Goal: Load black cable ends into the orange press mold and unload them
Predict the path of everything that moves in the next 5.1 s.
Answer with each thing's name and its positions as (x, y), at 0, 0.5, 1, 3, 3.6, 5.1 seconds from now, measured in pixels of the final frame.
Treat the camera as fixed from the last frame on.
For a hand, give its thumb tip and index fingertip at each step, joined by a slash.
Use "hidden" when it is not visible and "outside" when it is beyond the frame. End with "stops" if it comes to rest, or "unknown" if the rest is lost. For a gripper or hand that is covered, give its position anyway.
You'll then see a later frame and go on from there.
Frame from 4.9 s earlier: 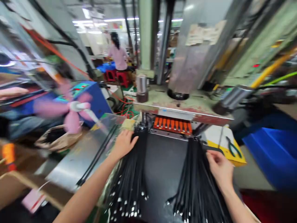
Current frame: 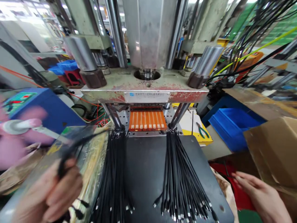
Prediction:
small bunch of black cables: hidden (61, 175) (49, 177) stops
black cable: hidden hidden (175, 153) (139, 117) (132, 118) (132, 118)
right hand: (232, 175)/(233, 172) (172, 148)/(176, 147) (174, 139)/(177, 135) (140, 109)/(139, 110) unknown

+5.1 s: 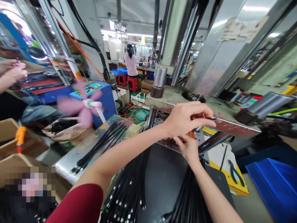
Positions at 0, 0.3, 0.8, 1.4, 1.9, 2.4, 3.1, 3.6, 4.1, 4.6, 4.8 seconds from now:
black cable: (191, 129) (175, 129) (175, 128) (173, 131) stops
black cable: hidden hidden hidden hidden hidden hidden (152, 151) (167, 179) (177, 173) (186, 128) (179, 133)
black cable: hidden hidden hidden hidden hidden hidden hidden (184, 191) (184, 177) (190, 131) (183, 135)
left hand: (213, 122)/(206, 121) (175, 144)/(178, 140) (175, 149)/(180, 138) (174, 124)/(174, 121) (146, 138)/(141, 138) (141, 136)/(140, 137) (167, 139)/(162, 139) (185, 150)/(182, 150) (198, 145)/(194, 148) (195, 135)/(198, 129) (178, 152)/(185, 146)
right hand: (175, 137)/(175, 141) (177, 126)/(176, 130) (180, 128)/(179, 126) (188, 137)/(189, 139) (197, 161)/(197, 164) (173, 141)/(171, 137) (177, 123)/(176, 121) (193, 165)/(195, 169) (185, 162)/(185, 164) (184, 131)/(185, 135) (184, 131)/(184, 134)

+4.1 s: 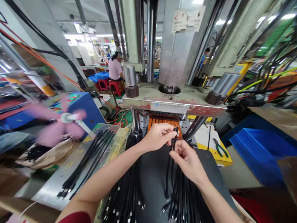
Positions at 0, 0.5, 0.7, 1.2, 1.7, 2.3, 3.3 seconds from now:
black cable: (168, 164) (170, 120) (167, 126) (168, 124) (166, 130) (169, 125) (169, 125)
black cable: (173, 166) (174, 121) (171, 126) (171, 126) (170, 130) (173, 125) (173, 125)
left hand: (177, 133)/(174, 137) (173, 125)/(175, 118) (166, 144)/(171, 137) (172, 146)/(173, 132) (173, 115)/(171, 115) (130, 135)/(129, 138) (193, 112)/(194, 115)
right hand: (170, 152)/(171, 154) (168, 123)/(170, 127) (169, 123)/(169, 125) (169, 123)/(169, 121) (171, 125)/(173, 124) (191, 150)/(191, 153) (173, 148)/(172, 150)

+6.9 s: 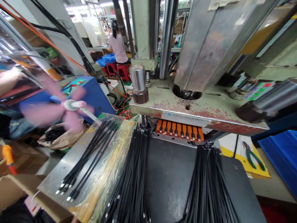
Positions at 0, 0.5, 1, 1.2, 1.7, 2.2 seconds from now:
black cable: hidden hidden hidden hidden (224, 178) (203, 208)

